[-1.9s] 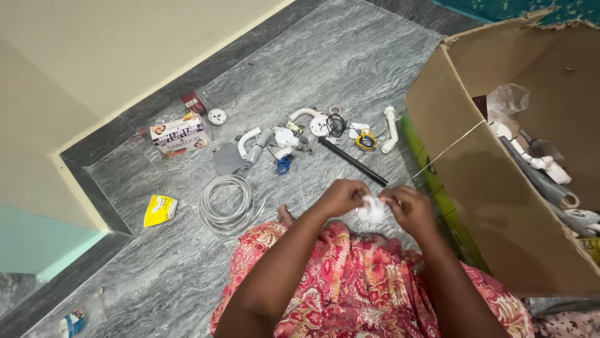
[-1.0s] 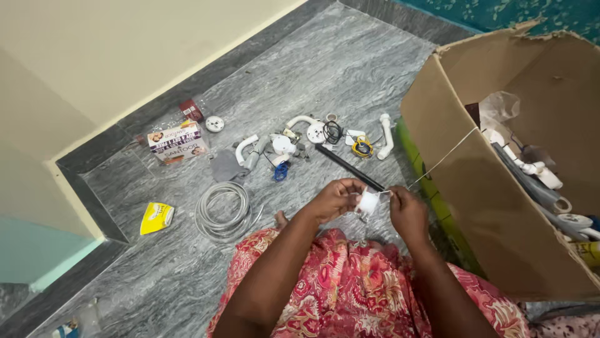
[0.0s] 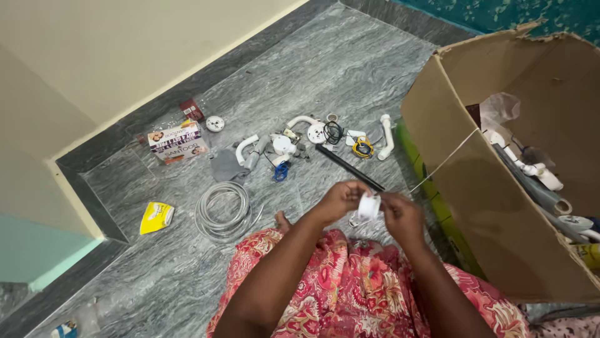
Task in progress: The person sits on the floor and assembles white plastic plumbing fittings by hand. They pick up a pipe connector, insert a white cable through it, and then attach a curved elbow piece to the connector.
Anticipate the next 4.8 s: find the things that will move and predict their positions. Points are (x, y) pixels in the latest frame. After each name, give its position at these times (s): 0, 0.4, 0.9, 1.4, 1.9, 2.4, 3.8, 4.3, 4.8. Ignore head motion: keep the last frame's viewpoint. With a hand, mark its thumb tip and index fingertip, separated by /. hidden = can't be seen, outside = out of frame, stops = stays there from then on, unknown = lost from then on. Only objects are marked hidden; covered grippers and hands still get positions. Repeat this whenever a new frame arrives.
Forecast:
white spool of string: (369, 206) (364, 196) (357, 182) (365, 191) (368, 215) (353, 196) (369, 216) (365, 198) (368, 206)
left hand: (364, 204)/(368, 195) (357, 196)/(359, 188) (351, 185)/(352, 175) (359, 192)/(360, 183) (363, 207)/(368, 200) (346, 193)/(351, 185) (363, 208)/(367, 201) (357, 198)/(360, 190) (364, 202)/(367, 194)
right hand: (385, 204)/(379, 197) (380, 207)/(371, 203) (371, 214)/(362, 208) (376, 207)/(370, 202) (381, 202)/(377, 196) (381, 209)/(373, 205) (381, 206)/(375, 199) (375, 209)/(367, 207) (383, 201)/(379, 193)

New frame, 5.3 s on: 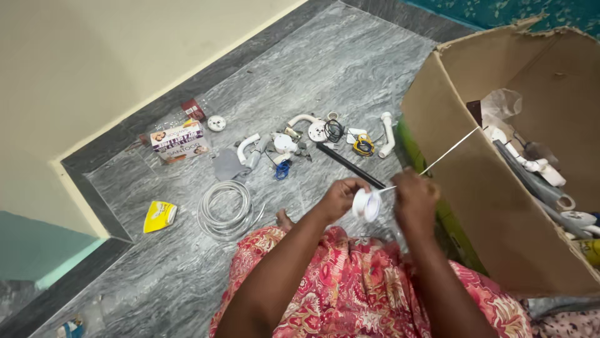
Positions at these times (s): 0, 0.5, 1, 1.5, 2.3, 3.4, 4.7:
white spool of string: (367, 205) (344, 186) (351, 180) (369, 211) (351, 197) (372, 218) (370, 217)
white plastic pipe elbow: (527, 164) (533, 157) (525, 158) (524, 155) (523, 152) hidden hidden
left hand: (365, 200)/(367, 192) (345, 178)/(346, 172) (348, 180)/(348, 172) (364, 207)/(369, 200) (353, 190)/(354, 180) (368, 213)/(375, 203) (371, 209)/(375, 200)
right hand: (403, 190)/(394, 179) (389, 200)/(380, 198) (355, 215)/(353, 212) (384, 203)/(377, 199) (425, 193)/(415, 184) (390, 201)/(385, 195) (394, 192)/(392, 193)

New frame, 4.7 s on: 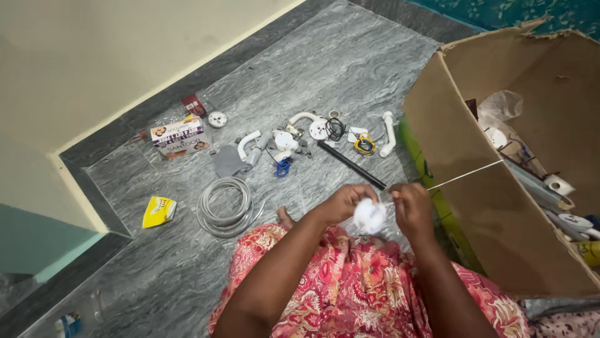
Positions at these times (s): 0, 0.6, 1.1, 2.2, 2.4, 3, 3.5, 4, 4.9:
white spool of string: (369, 216) (367, 188) (375, 212) (364, 207) (375, 212) (367, 184) (359, 177) (350, 167) (337, 163)
white plastic pipe elbow: hidden (517, 171) (522, 172) (410, 191) (382, 232) (395, 197) (359, 229) (358, 222) (357, 208)
left hand: (370, 208)/(374, 199) (359, 187)/(355, 180) (368, 210)/(375, 201) (360, 202)/(362, 192) (368, 208)/(374, 200) (359, 183)/(354, 178) (352, 176)/(346, 172) (343, 170)/(340, 165) (334, 166)/(333, 157)
right hand: (393, 191)/(391, 192) (384, 205)/(373, 200) (397, 198)/(386, 194) (391, 201)/(383, 192) (387, 202)/(381, 193) (367, 208)/(363, 206) (373, 210)/(369, 203) (374, 210)/(373, 204) (360, 220)/(361, 206)

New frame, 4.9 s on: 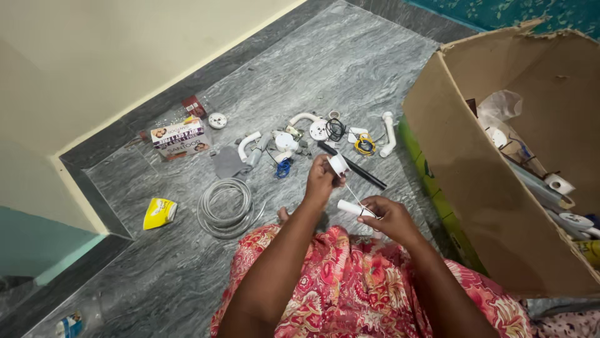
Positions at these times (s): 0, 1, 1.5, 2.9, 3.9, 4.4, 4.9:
white spool of string: (337, 164) (355, 178) (349, 176) (371, 217) stops
white plastic pipe elbow: (358, 209) (374, 204) (374, 184) (377, 185) stops
left hand: (335, 167)/(334, 158) (355, 177)/(355, 172) (345, 175)/(340, 171) (366, 217)/(375, 211) (367, 213)/(379, 189) (369, 213)/(374, 199) (367, 211)/(374, 195)
right hand: (361, 221)/(362, 207) (370, 211)/(376, 197) (378, 204)/(372, 190) (377, 201)/(376, 184) (385, 201)/(394, 168) (382, 204)/(388, 170) (382, 203)/(388, 170)

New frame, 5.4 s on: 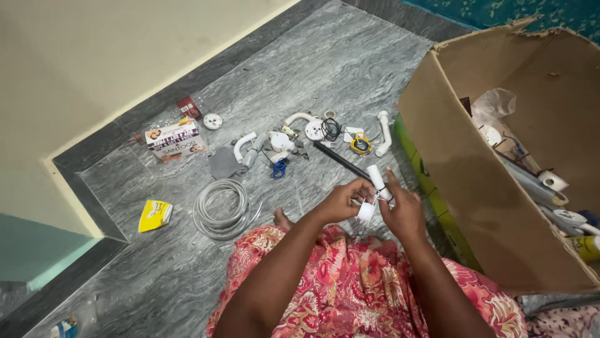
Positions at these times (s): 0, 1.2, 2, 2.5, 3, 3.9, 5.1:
white plastic pipe elbow: (381, 185) (386, 183) (383, 179) (387, 177) (390, 175) (382, 181) (390, 179)
left hand: (365, 210)/(371, 193) (359, 202)/(362, 195) (368, 207)/(370, 191) (363, 200)/(379, 201) (378, 200)/(375, 193) stops
right hand: (381, 198)/(388, 168) (387, 198)/(385, 174) (385, 197)/(379, 182) (390, 197)/(383, 181) (392, 197)/(384, 179) (383, 198)/(381, 177) (389, 193)/(395, 170)

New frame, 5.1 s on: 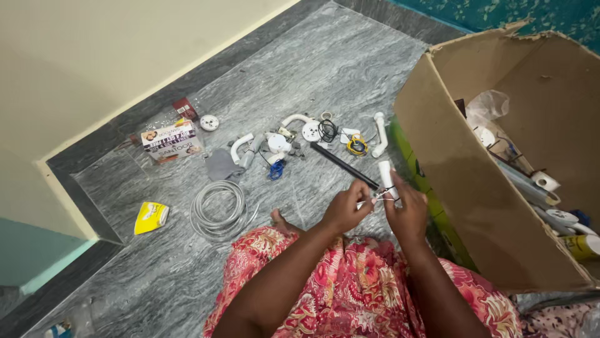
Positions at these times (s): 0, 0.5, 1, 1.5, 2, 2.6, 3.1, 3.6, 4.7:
white spool of string: (369, 206) (370, 209) (369, 213) (366, 216) (367, 213) (367, 214) (364, 220) (363, 217) (372, 222)
left hand: (372, 203)/(366, 194) (370, 197)/(370, 193) (371, 202)/(375, 195) (373, 201)/(375, 198) (372, 198)/(370, 197) (370, 202)/(369, 200) (373, 203)/(373, 198) (366, 200)/(367, 200) (373, 203)/(376, 204)

